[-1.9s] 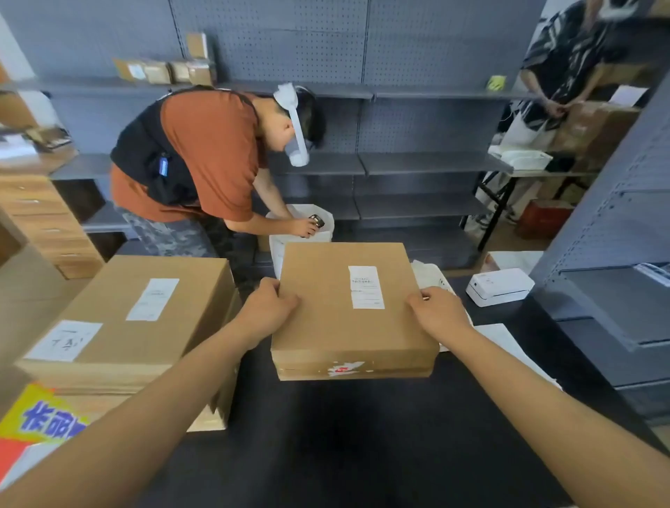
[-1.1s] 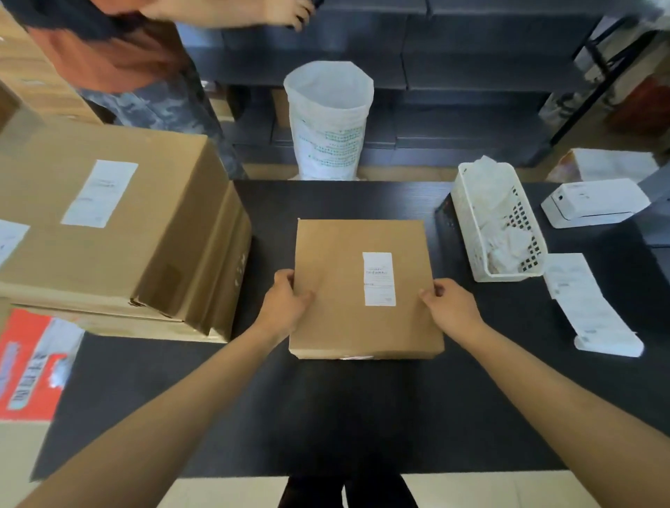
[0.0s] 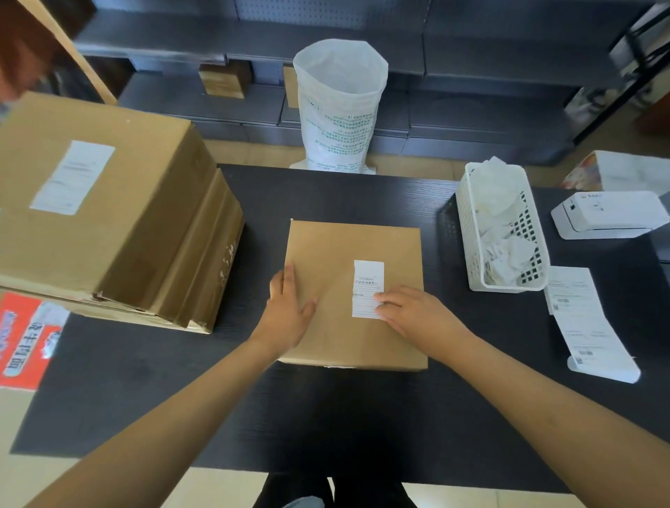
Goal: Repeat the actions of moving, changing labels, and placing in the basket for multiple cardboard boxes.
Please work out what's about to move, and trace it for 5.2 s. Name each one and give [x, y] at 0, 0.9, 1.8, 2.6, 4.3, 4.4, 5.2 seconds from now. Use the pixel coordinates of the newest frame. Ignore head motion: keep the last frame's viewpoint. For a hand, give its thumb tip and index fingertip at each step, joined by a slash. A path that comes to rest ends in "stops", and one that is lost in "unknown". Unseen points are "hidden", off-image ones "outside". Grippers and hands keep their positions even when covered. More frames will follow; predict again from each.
narrow white label: [367, 289] [368, 288] [368, 288] [366, 281] [484, 201] [519, 218] [496, 274]
left hand: [315, 296]/[285, 261] [314, 294]/[285, 259] [313, 298]/[290, 263] [314, 296]/[292, 259] [327, 297]/[317, 263] stops
right hand: [408, 340]/[395, 325] [395, 333]/[390, 323] [388, 318]/[386, 313] [372, 303]/[372, 298] [502, 195]/[500, 196] [535, 220]/[534, 220] [496, 282]/[501, 273]

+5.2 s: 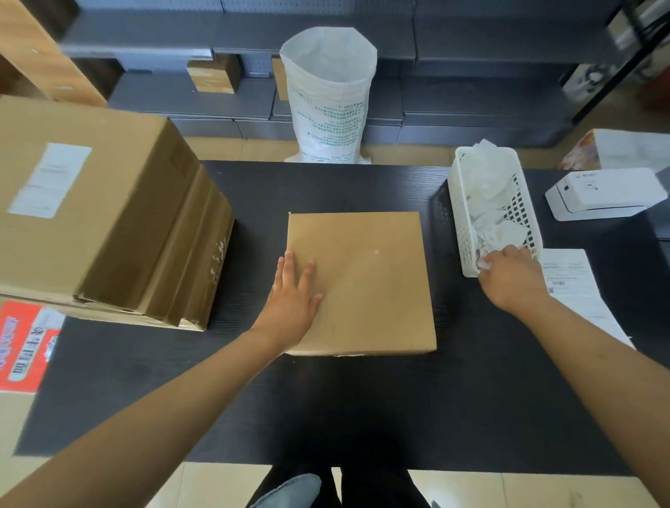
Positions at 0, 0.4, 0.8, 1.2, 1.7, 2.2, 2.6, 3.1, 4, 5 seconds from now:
square white shipping label: [591, 315] [591, 315] [591, 315] [591, 315] [591, 315] [591, 315] [591, 315] [605, 337] [608, 327] [612, 326]
white label backing strip: [579, 293] [579, 293] [579, 293] [579, 293] [579, 293] [579, 293] [579, 293] [583, 301] [602, 310] [615, 310]
left hand: [318, 290]/[308, 257] [317, 286]/[311, 258] [339, 273]/[340, 246] [442, 281]/[442, 255] [593, 319]/[586, 291] [599, 303]/[593, 282] [609, 305]/[593, 286] [637, 347]/[618, 313] [642, 320]/[633, 313] [653, 321]/[638, 319]
right hand: [488, 268]/[493, 259] [487, 265]/[490, 253] [488, 269]/[490, 259] [586, 309]/[581, 297] outside outside/[663, 305] [638, 300]/[622, 296] [634, 327]/[620, 330] [650, 349]/[614, 311] [650, 345]/[638, 328]

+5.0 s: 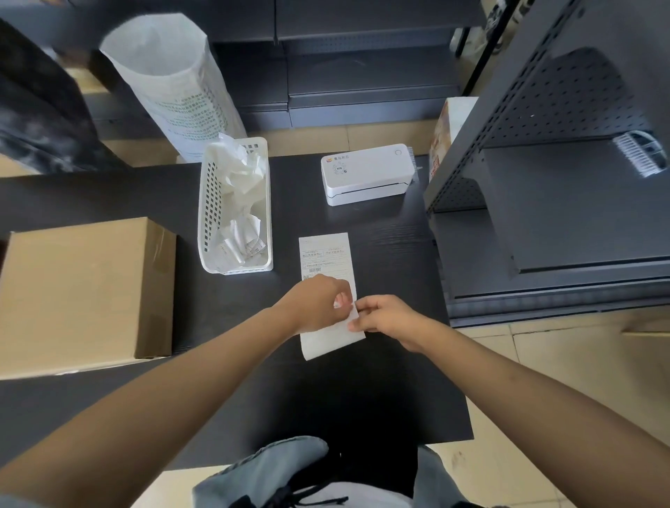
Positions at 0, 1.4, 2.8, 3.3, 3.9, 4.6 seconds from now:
square white shipping label: [330, 312] [310, 269] [319, 261] [246, 286] [77, 299] [69, 290]
white label backing strip: [330, 296] [343, 310] [322, 296] stops
left hand: [350, 305]/[349, 302] [296, 234]/[298, 235] [285, 253]/[276, 250] [200, 277]/[202, 286] [25, 292]/[30, 300] [16, 281]/[29, 285]
right hand: [349, 328]/[344, 312] [370, 339]/[371, 347] [350, 264]/[345, 261] [284, 280]/[279, 284] [103, 296]/[107, 295] [88, 282]/[104, 268]

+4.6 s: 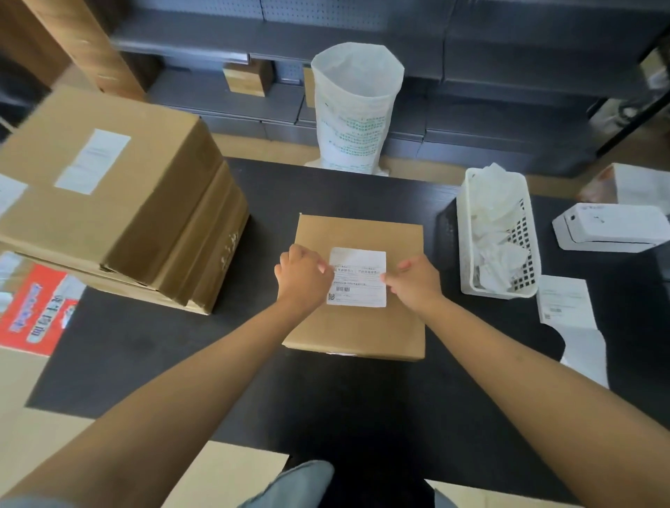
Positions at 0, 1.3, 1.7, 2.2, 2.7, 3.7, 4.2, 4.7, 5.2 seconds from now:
brown cardboard box: [358, 287] [358, 287] [358, 287] [358, 287] [352, 288] [475, 259] outside outside outside
square white shipping label: [357, 278] [354, 279] [355, 280] [355, 280] [353, 280] [486, 242] outside outside outside
left hand: [324, 260]/[321, 265] [346, 284]/[344, 250] [345, 283]/[339, 248] [305, 261]/[292, 236] [302, 267]/[293, 268] [420, 201]/[407, 204] outside outside outside
right hand: [384, 275]/[398, 265] [360, 286]/[372, 252] [366, 286]/[377, 252] [395, 271]/[412, 246] [409, 282]/[412, 291] [573, 276]/[557, 288] outside outside outside

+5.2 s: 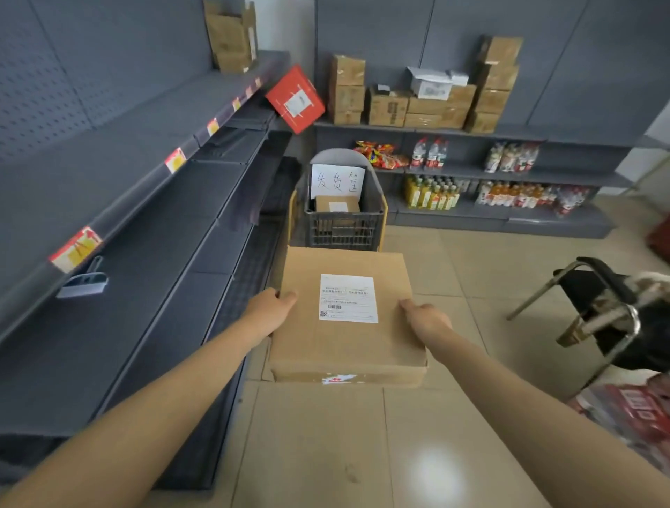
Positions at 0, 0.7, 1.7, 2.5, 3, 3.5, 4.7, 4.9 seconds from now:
brown cardboard box: [348, 314] [355, 213] [351, 164] [338, 188] [338, 201] [338, 195] [346, 172] [346, 172]
square white shipping label: [348, 299] [355, 202] [351, 158] [338, 184] [338, 198] [338, 192] [345, 167] [345, 167]
left hand: [295, 289]/[287, 298] [320, 201]/[313, 214] [328, 160]/[324, 169] [319, 181]/[315, 188] [320, 193]/[316, 197] [319, 190]/[313, 191] [314, 98]/[307, 97] [292, 105]/[284, 105]
right hand: [404, 299]/[407, 316] [389, 207]/[391, 222] [373, 165]/[375, 174] [358, 186]/[362, 194] [358, 198]/[360, 205] [359, 194]/[363, 198] [342, 99]/[338, 97] [318, 102]/[313, 100]

